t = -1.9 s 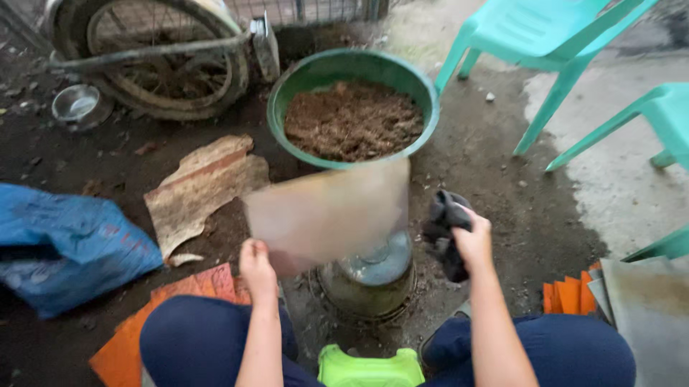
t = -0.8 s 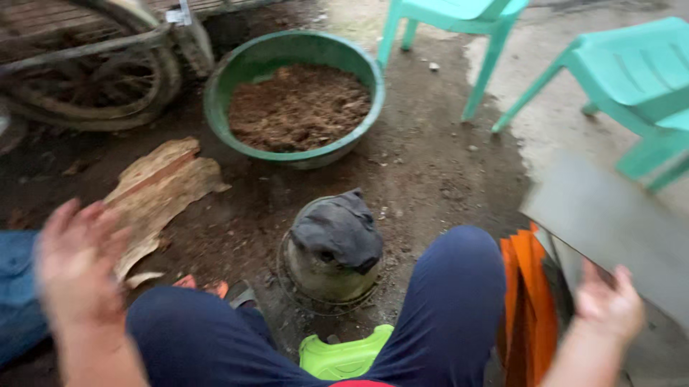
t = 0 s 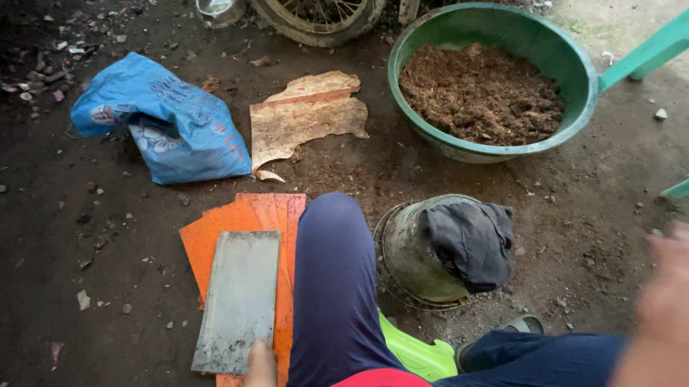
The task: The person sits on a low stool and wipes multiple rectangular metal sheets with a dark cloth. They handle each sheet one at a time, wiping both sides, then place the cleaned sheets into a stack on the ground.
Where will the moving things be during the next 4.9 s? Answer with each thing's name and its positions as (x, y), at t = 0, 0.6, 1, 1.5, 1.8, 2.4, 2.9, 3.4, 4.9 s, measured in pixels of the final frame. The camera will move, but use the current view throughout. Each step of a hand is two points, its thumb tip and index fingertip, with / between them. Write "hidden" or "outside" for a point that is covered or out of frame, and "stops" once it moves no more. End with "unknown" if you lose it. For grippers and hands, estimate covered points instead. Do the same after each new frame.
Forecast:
dark cloth: (472, 242) (467, 227) (552, 251) (410, 221) (499, 226) (418, 212) (581, 240) (573, 251) (565, 253)
rust-stained metal sheet: (239, 301) (193, 264) (260, 112) (459, 227) (448, 231) (458, 236) (459, 245) (445, 241) (448, 239)
left hand: (253, 343)/(245, 338) (182, 285)/(168, 275) (221, 203)/(213, 192) (393, 243)/(395, 236) (394, 245)/(397, 240) (384, 216)/(379, 217) (394, 196)/(368, 175) (472, 292)/(468, 288) (379, 215)/(373, 213)
right hand: (614, 237)/(633, 217) (452, 252)/(467, 214) (554, 244)/(590, 228) (408, 245)/(411, 211) (486, 246)/(493, 225) (416, 227)/(409, 203) (582, 240)/(602, 216) (581, 250)/(607, 225) (564, 255)/(588, 232)

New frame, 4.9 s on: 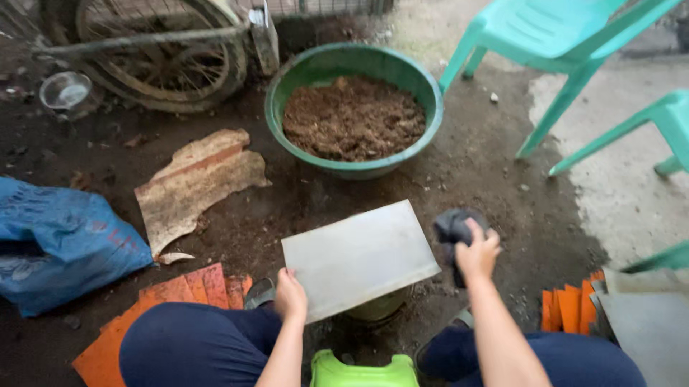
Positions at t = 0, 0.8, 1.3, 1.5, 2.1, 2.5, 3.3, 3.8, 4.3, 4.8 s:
dark cloth: (456, 234) (446, 206) (400, 239) (465, 242) (460, 242) (464, 238) (476, 255) (417, 173) (458, 213) (418, 247)
rust-stained metal sheet: (360, 259) (363, 260) (357, 257) (359, 257) (357, 245) (368, 268) (370, 275) (369, 227) (344, 222) (334, 226)
left hand: (289, 260)/(285, 259) (290, 255)/(291, 261) (291, 253)/(293, 259) (292, 263)/(294, 269) (329, 279)/(314, 279) (348, 260)/(339, 256) (305, 239)/(290, 245) (312, 201)/(313, 197) (270, 211)/(273, 207) (263, 212)/(264, 208)
right hand: (456, 236)/(464, 212) (439, 207)/(444, 187) (400, 264)/(396, 236) (462, 244)/(477, 221) (465, 239)/(483, 217) (469, 239)/(486, 215) (477, 244)/(501, 225) (429, 199)/(438, 154) (466, 202)/(472, 178) (416, 238)/(416, 214)

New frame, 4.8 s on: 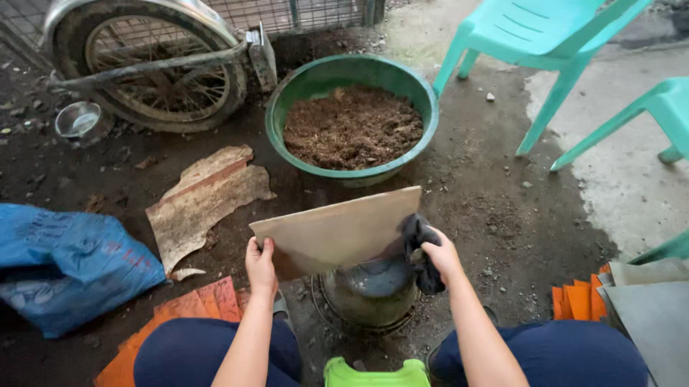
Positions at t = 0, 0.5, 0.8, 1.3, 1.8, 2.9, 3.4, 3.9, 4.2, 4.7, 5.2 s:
dark cloth: (421, 249) (454, 249) (511, 228) (318, 275) (437, 230) (474, 236) (471, 238) (459, 234) (444, 211) (404, 249) (349, 251)
rust-stained metal sheet: (337, 233) (377, 253) (355, 246) (370, 254) (365, 266) (368, 259) (379, 252) (374, 254) (372, 275) (370, 280) (377, 276)
left hand: (267, 224)/(268, 220) (303, 247)/(322, 246) (317, 268)/(315, 255) (307, 281)/(309, 290) (301, 276)/(300, 279) (351, 316)/(345, 327) (362, 190)/(342, 188) (324, 219)/(323, 221) (298, 254)/(282, 257) (298, 257)/(298, 269) (296, 260)/(296, 269)
right hand: (419, 241)/(418, 218) (457, 248)/(460, 218) (512, 226)/(524, 199) (309, 295)/(300, 268) (441, 231)/(450, 220) (479, 232)/(482, 206) (479, 231)/(488, 206) (469, 230)/(476, 205) (449, 223)/(452, 198) (406, 264)/(393, 251) (349, 257)/(338, 249)

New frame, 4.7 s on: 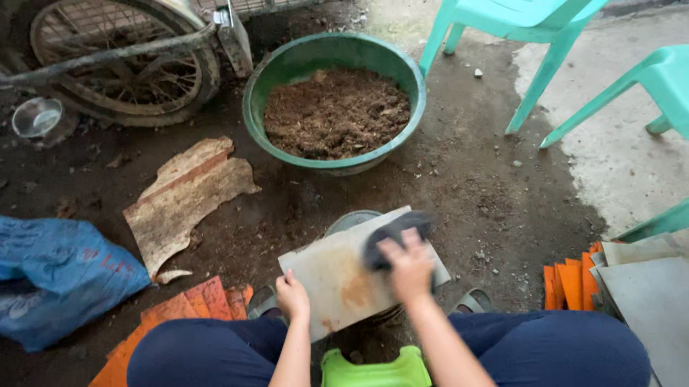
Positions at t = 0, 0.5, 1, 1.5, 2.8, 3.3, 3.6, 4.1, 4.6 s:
dark cloth: (394, 239) (338, 245) (430, 213) (340, 265) (484, 209) (388, 184) (452, 194) (443, 227) (396, 223)
rust-stained metal sheet: (361, 273) (368, 269) (360, 269) (363, 260) (348, 225) (333, 228) (345, 223) (326, 208) (371, 215)
left hand: (285, 255)/(286, 267) (283, 258)/(284, 267) (280, 262)/(284, 269) (280, 257)/(283, 265) (283, 238)/(287, 235) (279, 238)/(282, 237) (273, 236)/(279, 234) (261, 245)/(268, 239) (306, 244)/(313, 244)
right hand: (397, 254)/(384, 242) (338, 251)/(326, 244) (431, 199)/(429, 194) (331, 279)/(318, 268) (495, 203)/(503, 177) (409, 194)/(392, 174) (454, 183)/(455, 160) (453, 221)/(452, 196) (408, 255)/(400, 236)

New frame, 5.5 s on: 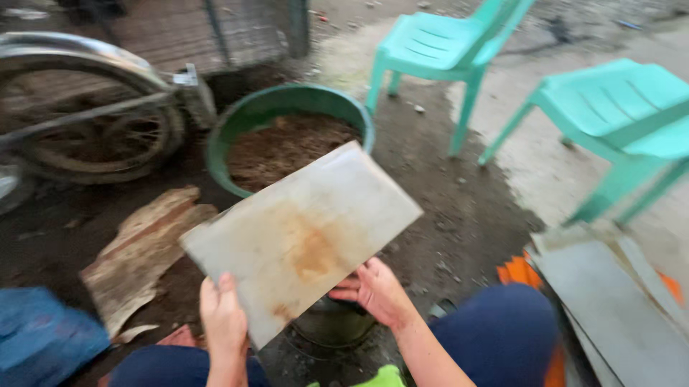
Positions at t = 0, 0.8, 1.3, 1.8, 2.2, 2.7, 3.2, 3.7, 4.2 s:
dark cloth: (339, 299) (339, 299) (339, 299) (340, 264) (335, 265) (391, 243) (411, 225) (290, 287) (407, 214)
rust-stained metal sheet: (301, 239) (604, 289) hidden hidden hidden (558, 273) stops
bluish-gray metal sheet: hidden outside outside outside outside outside (313, 247) (329, 262) (327, 272)
left hand: (226, 275)/(233, 267) outside outside outside outside outside (258, 294)/(262, 292) (265, 300)/(266, 289) (266, 296)/(266, 300)
right hand: (364, 264)/(346, 247) (621, 300)/(622, 284) unknown

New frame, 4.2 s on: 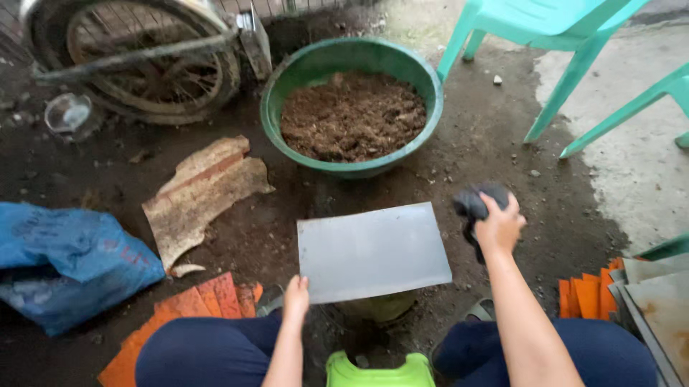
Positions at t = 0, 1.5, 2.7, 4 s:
dark cloth: (478, 210) (459, 232) (333, 262) (481, 236)
bluish-gray metal sheet: (372, 253) (379, 256) (353, 255) (366, 260)
left hand: (308, 266)/(307, 269) (297, 216)/(285, 211) (294, 281)/(285, 279) (293, 260)/(287, 255)
right hand: (480, 217)/(475, 191) (465, 235)/(456, 213) (351, 279)/(333, 261) (482, 219)/(489, 209)

